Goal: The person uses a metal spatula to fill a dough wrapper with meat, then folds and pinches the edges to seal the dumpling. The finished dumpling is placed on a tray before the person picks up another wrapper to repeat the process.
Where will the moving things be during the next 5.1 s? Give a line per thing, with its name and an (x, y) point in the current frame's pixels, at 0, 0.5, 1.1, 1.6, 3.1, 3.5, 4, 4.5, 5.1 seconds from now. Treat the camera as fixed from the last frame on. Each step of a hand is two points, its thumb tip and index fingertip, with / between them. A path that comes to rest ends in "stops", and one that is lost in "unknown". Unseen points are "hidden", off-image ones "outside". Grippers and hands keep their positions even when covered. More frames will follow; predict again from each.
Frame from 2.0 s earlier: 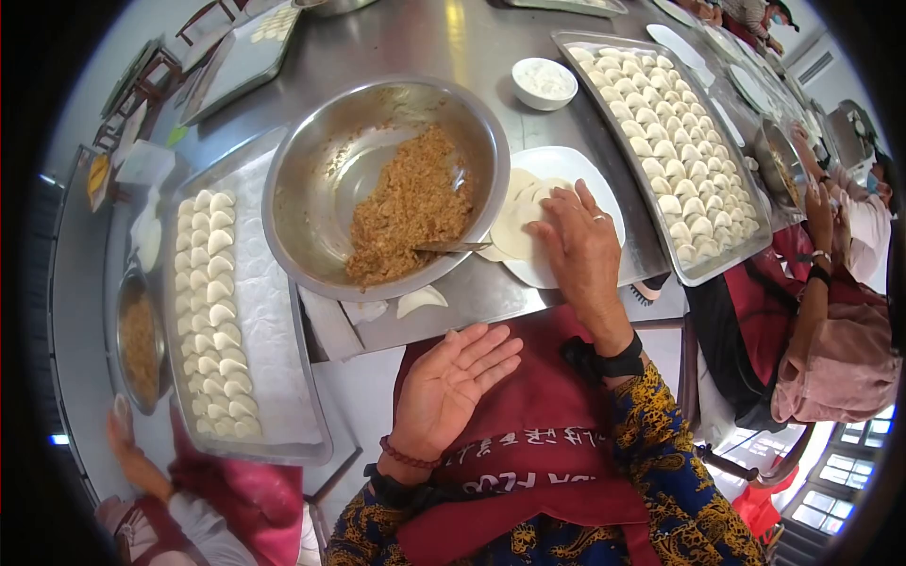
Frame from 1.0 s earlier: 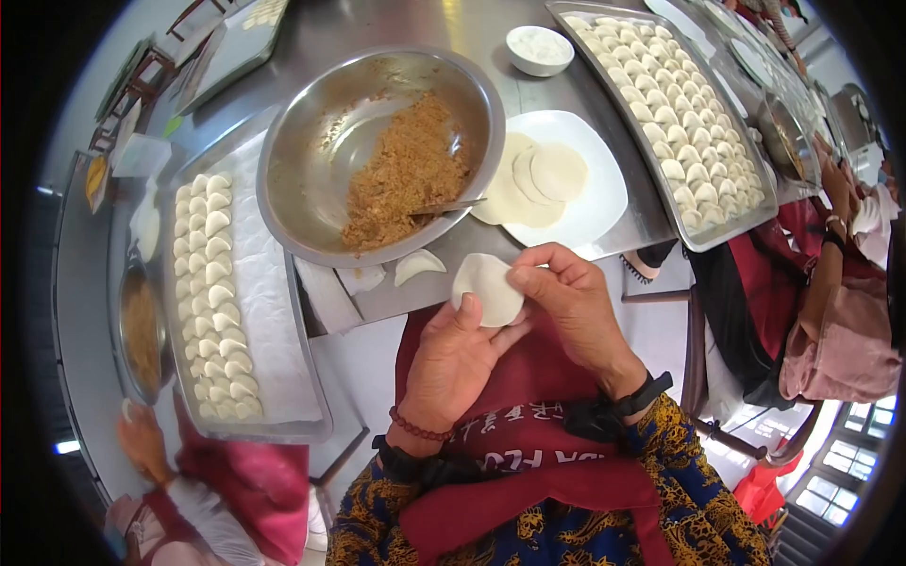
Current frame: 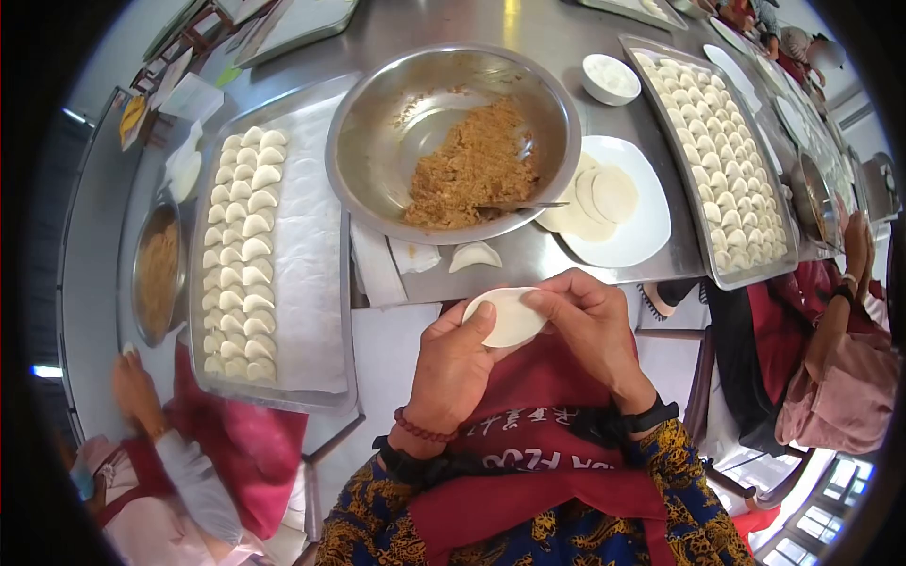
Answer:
round dough wrapper (dumpling): (505, 317) (478, 310) (464, 291) (462, 277) (435, 292) (437, 299) (428, 302) (430, 302) (426, 296)
flat metal spatula: (524, 205) (518, 204) (547, 160) (535, 184) (489, 312) (503, 305) (538, 284) (481, 341) (494, 310)
left hand: (486, 302)/(507, 289) (458, 295)/(485, 280) (443, 278)/(468, 262) (434, 267)/(463, 248) (381, 277)/(439, 254) (378, 281)/(440, 262) (366, 287)/(425, 264) stops
right hand: (531, 295)/(529, 294) (532, 223)/(537, 193) (565, 155)/(563, 153) (556, 160)/(546, 169) (526, 377)/(523, 339) (586, 307)/(554, 297) (609, 267)/(579, 265) (519, 399)/(510, 370) (534, 362)/(538, 321)

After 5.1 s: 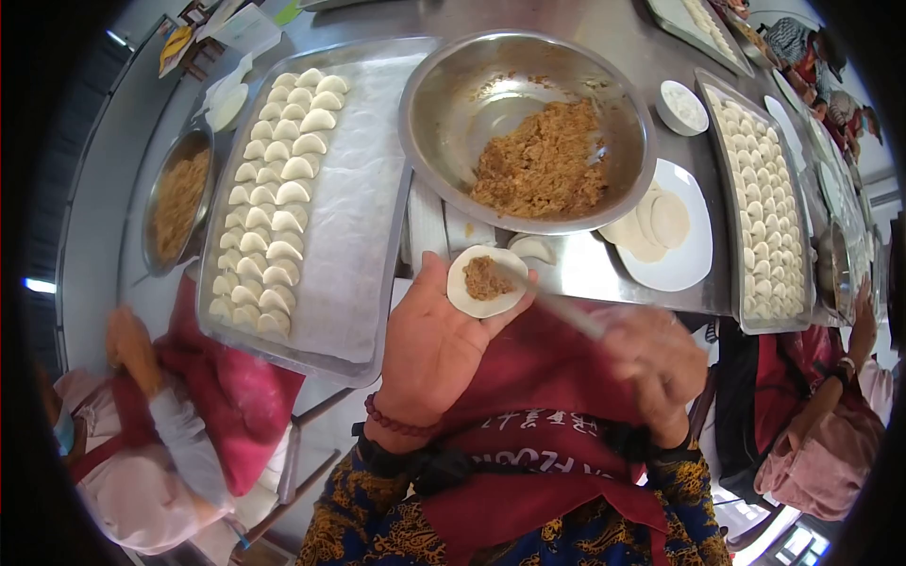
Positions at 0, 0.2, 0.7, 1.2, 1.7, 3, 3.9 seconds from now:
round dough wrapper (dumpling): (487, 280) (498, 283) (520, 292) (535, 306) (544, 322) (556, 304) (566, 315)
flat metal spatula: (563, 310) (617, 237) (585, 218) stops
left hand: (426, 252)/(493, 246) (439, 251)/(499, 246) (458, 253)/(530, 258) (481, 267)/(546, 263) (568, 334)/(563, 291) (536, 312)/(556, 271) (560, 317)/(558, 271)
right hand: (596, 369)/(610, 330) (627, 254)/(631, 236) (601, 278)/(608, 250) (560, 343)/(564, 328) (564, 313)/(562, 304) (584, 295)/(571, 278) (579, 319)/(567, 294)

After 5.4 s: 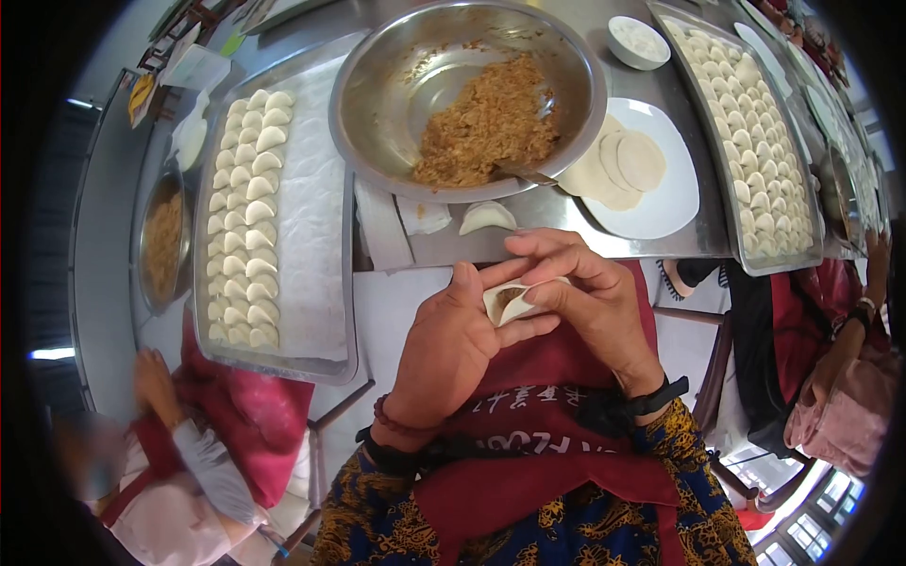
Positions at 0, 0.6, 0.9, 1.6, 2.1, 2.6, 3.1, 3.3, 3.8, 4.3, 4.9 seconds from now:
round dough wrapper (dumpling): (512, 301) (498, 321) (491, 305) (506, 318) (511, 302) (521, 307) (521, 314) (532, 312) (531, 310) (529, 314) (537, 331)
left hand: (455, 256)/(530, 257) (451, 261)/(523, 277) (446, 255)/(525, 259) (461, 259)/(528, 268) (472, 264)/(537, 259) (495, 275)/(537, 267) (471, 259)/(539, 260) (478, 263)/(542, 260) (493, 270)/(543, 266) (466, 259)/(538, 259) (463, 264)/(538, 262)
right hand: (530, 296)/(530, 282) (518, 317)/(512, 305) (512, 308)/(508, 294) (511, 329)/(499, 308) (521, 301)/(518, 287) (518, 309)/(522, 284) (517, 313)/(508, 299) (527, 297)/(522, 290) (520, 306)/(520, 293) (521, 310)/(515, 300) (513, 320)/(509, 308)

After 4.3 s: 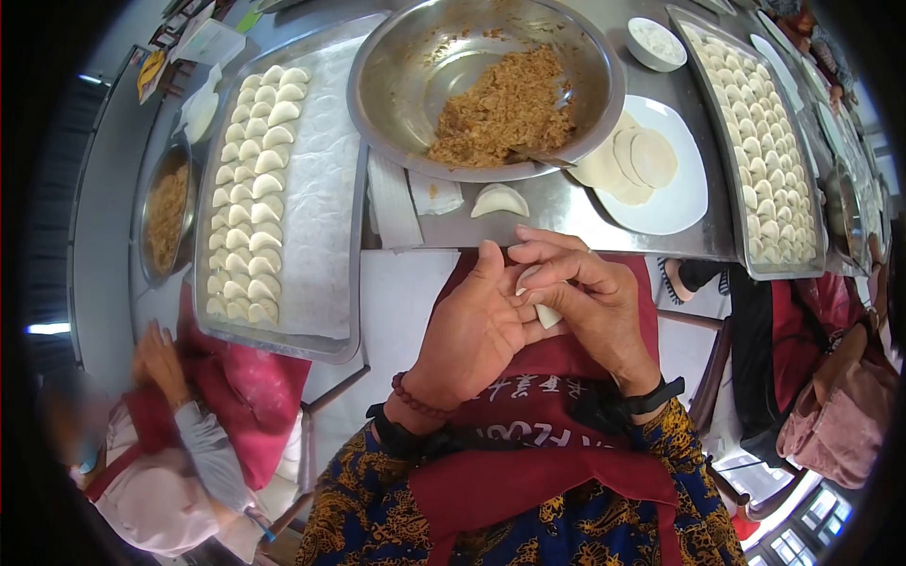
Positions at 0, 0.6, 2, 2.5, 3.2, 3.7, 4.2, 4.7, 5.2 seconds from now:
round dough wrapper (dumpling): (539, 297) (546, 315) (540, 302) (529, 295) (539, 282) (537, 284) (527, 286) (522, 294) (512, 308)
left hand: (480, 238)/(550, 244) (476, 243)/(550, 247) (484, 246)/(547, 244) (510, 265)/(551, 253) (508, 266)/(547, 256) (502, 261)/(545, 246) (496, 258)/(541, 241) (500, 258)/(541, 243) (469, 243)/(533, 246)
right hand: (532, 293)/(526, 283) (523, 303)/(520, 291) (534, 292)/(525, 278) (539, 290)/(528, 270) (540, 283)/(527, 270) (536, 288)/(529, 249) (535, 308)/(524, 248) (532, 296)/(529, 281) (515, 301)/(514, 295)

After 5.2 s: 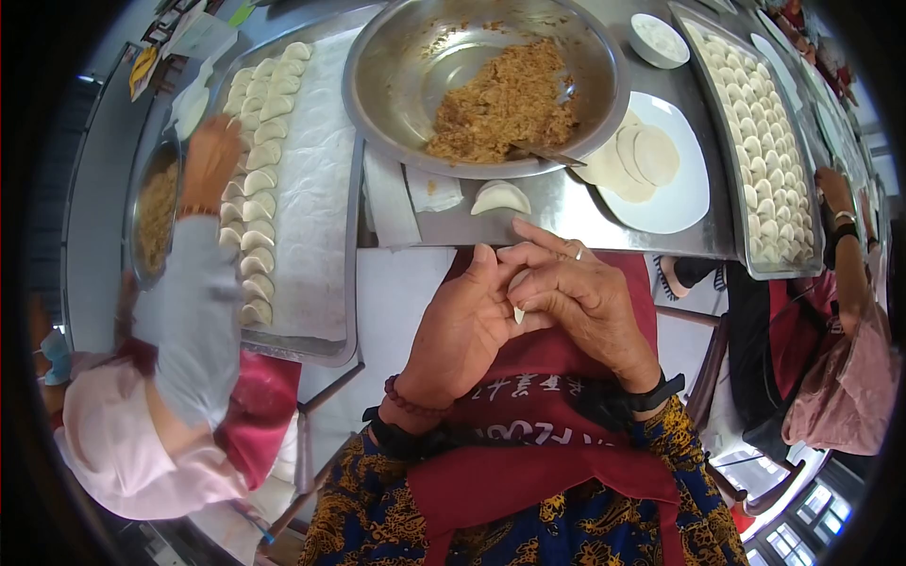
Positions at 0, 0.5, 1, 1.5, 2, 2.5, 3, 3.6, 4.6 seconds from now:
round dough wrapper (dumpling): (518, 308) (505, 296) (471, 243) (460, 220) stops
flat metal spatula: (551, 154) (551, 154) (551, 154) (551, 154) (551, 154) (551, 154) (551, 154) (551, 154) (591, 101)
round dough wrapper (dumpling): (655, 154) (655, 154) (655, 154) (655, 154) (642, 145) (640, 151) (647, 208) (517, 270) (478, 248)
left hand: (476, 242)/(541, 245) (463, 243)/(526, 248) (466, 260)/(504, 250) (473, 258)/(498, 239) (490, 255)/(521, 248) (494, 257)/(524, 248) (519, 237)/(566, 244) (490, 239)/(528, 225) (454, 221)/(490, 210)
right hand: (523, 302)/(521, 296) (514, 286)/(512, 278) (479, 233)/(481, 225) (519, 223)/(510, 207) (636, 151)/(651, 129) (652, 152)/(656, 148) (700, 197)/(675, 185) (611, 183)/(626, 151) (607, 94)/(611, 89)

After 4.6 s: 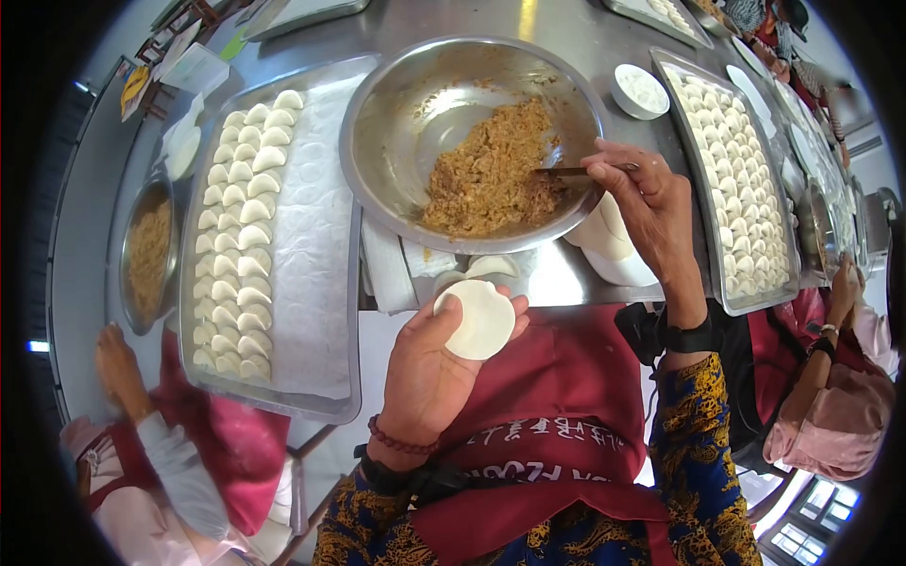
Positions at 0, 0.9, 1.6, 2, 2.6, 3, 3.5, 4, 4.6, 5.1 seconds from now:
flat metal spatula: (578, 171) (564, 201) (498, 293) (487, 334) (491, 344) (480, 347) (538, 236) stops
round dough wrapper (dumpling): (474, 318) (474, 292) (452, 293) (441, 298) (439, 304) (436, 302) (458, 314) (478, 324) (489, 330) (497, 341)
left hand: (453, 297)/(485, 283) (419, 263)/(480, 250) (384, 268)/(453, 243) (373, 272)/(442, 251) (374, 281)/(443, 260) (363, 282)/(440, 260) (383, 287)/(460, 274) (405, 291)/(483, 283) (425, 297)/(490, 282) (511, 353)/(523, 309)
right hand: (594, 168)/(597, 161) (603, 174)/(581, 187) (544, 347)/(537, 320) (521, 407)/(517, 385) (529, 397)/(522, 386) (519, 399)/(509, 386) (549, 240)/(550, 222) (555, 315)/(565, 291) (518, 357)/(522, 354) (518, 337)/(518, 331)

